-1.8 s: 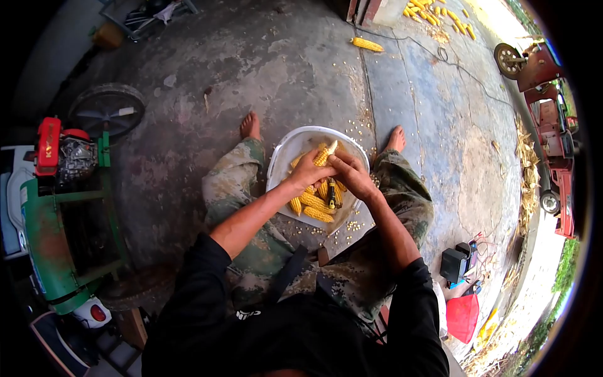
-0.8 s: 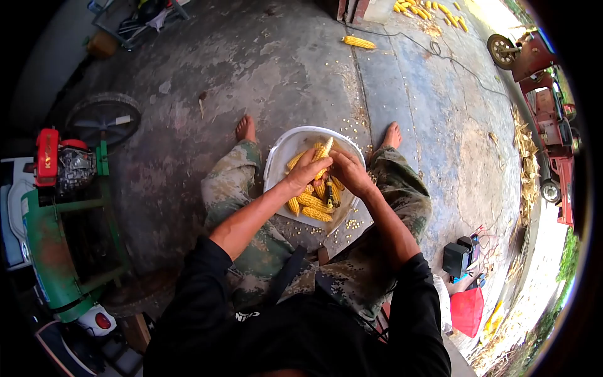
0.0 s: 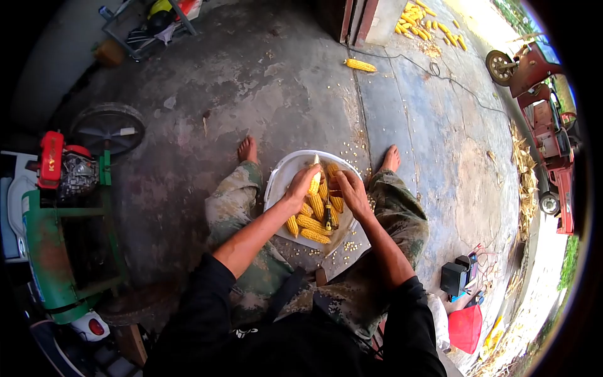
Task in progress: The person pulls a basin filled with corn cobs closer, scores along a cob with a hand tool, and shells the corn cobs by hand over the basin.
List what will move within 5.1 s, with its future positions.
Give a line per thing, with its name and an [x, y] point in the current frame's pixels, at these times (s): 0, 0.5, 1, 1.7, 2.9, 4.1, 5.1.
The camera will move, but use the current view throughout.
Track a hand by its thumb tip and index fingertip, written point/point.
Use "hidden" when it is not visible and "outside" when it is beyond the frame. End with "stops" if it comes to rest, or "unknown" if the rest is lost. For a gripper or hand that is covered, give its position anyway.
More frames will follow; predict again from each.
right hand: [339, 173]/[333, 176] [326, 174]/[321, 176] [331, 170]/[323, 186] [329, 171]/[322, 185] [329, 174]/[319, 194] [334, 174]/[320, 196] [328, 176]/[318, 193]

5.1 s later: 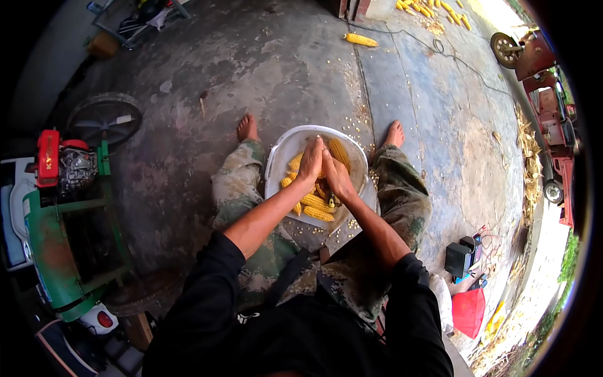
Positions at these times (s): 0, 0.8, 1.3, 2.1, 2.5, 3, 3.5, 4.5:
left hand: [318, 139]/[325, 147] [315, 139]/[324, 152] [317, 140]/[323, 150] [312, 141]/[318, 152] [306, 139]/[316, 150] [306, 139]/[316, 150] [307, 136]/[314, 143] [331, 157]/[334, 144]
right hand: [329, 151]/[320, 169] [333, 154]/[320, 167] [328, 157]/[322, 166] [324, 161]/[320, 162] [326, 157]/[315, 164] [328, 159]/[322, 168] [339, 151]/[331, 150] [337, 147]/[325, 155]

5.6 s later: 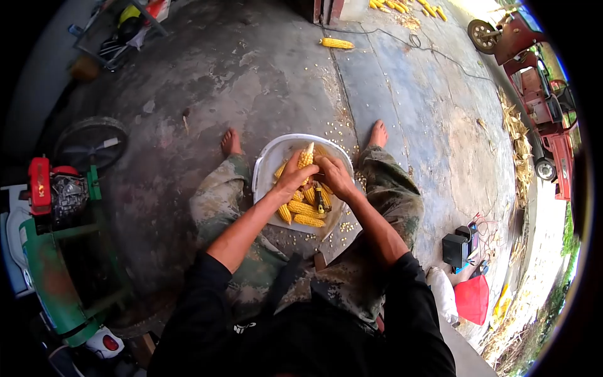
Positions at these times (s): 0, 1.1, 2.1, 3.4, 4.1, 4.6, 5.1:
left hand: [315, 168]/[315, 155] [317, 168]/[318, 156] [318, 161]/[315, 151] [294, 143]/[306, 151] [290, 142]/[303, 151] [292, 145]/[304, 153] [298, 146]/[305, 153]
right hand: [320, 158]/[312, 164] [319, 158]/[310, 165] [323, 156]/[312, 155] [312, 157]/[303, 176] [312, 155]/[305, 172] stops

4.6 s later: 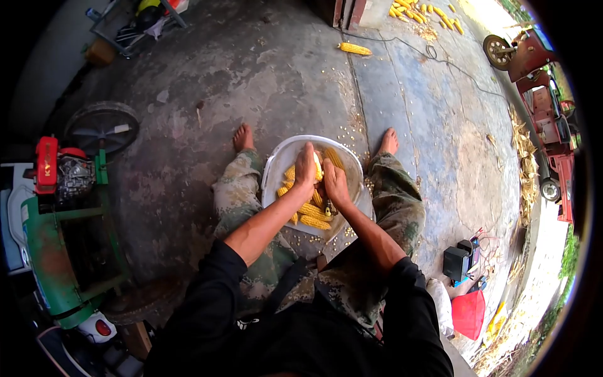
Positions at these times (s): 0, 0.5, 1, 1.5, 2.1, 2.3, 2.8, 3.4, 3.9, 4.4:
partly shelled yellow corn cob: [317, 167] [318, 166] [317, 167] [319, 169] [320, 171] [320, 172] [310, 164] [312, 165] [311, 163] [308, 192]
left hand: [306, 145]/[317, 154] [313, 146]/[318, 154] [307, 146]/[317, 154] [308, 147]/[317, 156] [308, 151]/[316, 158] [309, 152]/[317, 159] [302, 148]/[311, 155] [301, 145]/[307, 151] [310, 146]/[312, 149] [314, 199]/[310, 175]
right hand: [330, 158]/[317, 172] [323, 159]/[319, 170] [327, 157]/[317, 164] [331, 158]/[321, 178] [328, 158]/[324, 173] [334, 156]/[327, 176] [317, 167]/[313, 178] [331, 160]/[324, 162] [340, 153]/[336, 154] [326, 180]/[313, 188]

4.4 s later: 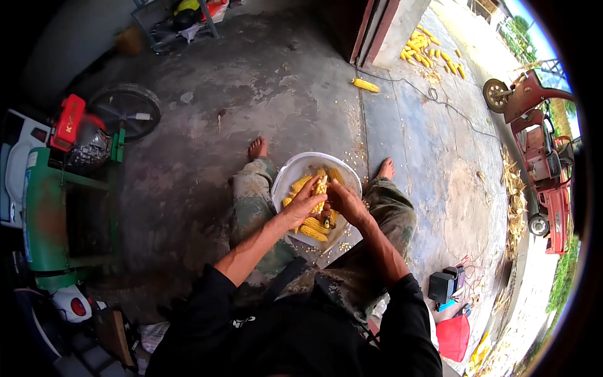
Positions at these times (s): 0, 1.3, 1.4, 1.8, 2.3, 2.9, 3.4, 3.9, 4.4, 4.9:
partly shelled yellow corn cob: [319, 191] [324, 205] [324, 203] [321, 203] [325, 204] [322, 204] [321, 205] [321, 202] stops
left hand: [325, 196]/[322, 179] [331, 206]/[331, 196] [330, 205]/[329, 196] [329, 206]/[325, 195] [330, 205]/[331, 197] [328, 207]/[324, 196] [329, 211]/[326, 196] [328, 205]/[326, 192] [323, 192]/[326, 192] [315, 188]/[321, 189]
right hand: [336, 182]/[324, 189] [335, 199]/[324, 205] [335, 197]/[324, 206] [331, 200]/[324, 208] [337, 195]/[326, 207] [328, 201]/[322, 206] [329, 204]/[324, 208] [332, 202]/[324, 205] [340, 192]/[331, 187] [331, 195]/[321, 209]

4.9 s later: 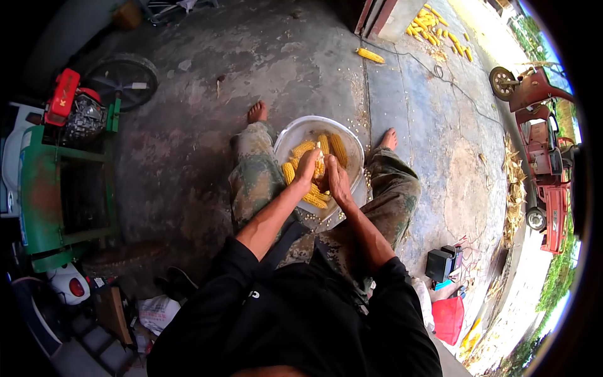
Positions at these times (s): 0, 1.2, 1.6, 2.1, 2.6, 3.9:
right hand: [334, 157]/[323, 172] [328, 160]/[323, 175] [331, 160]/[322, 174] [330, 163]/[327, 173] [330, 159]/[332, 152] [329, 158]/[319, 170]

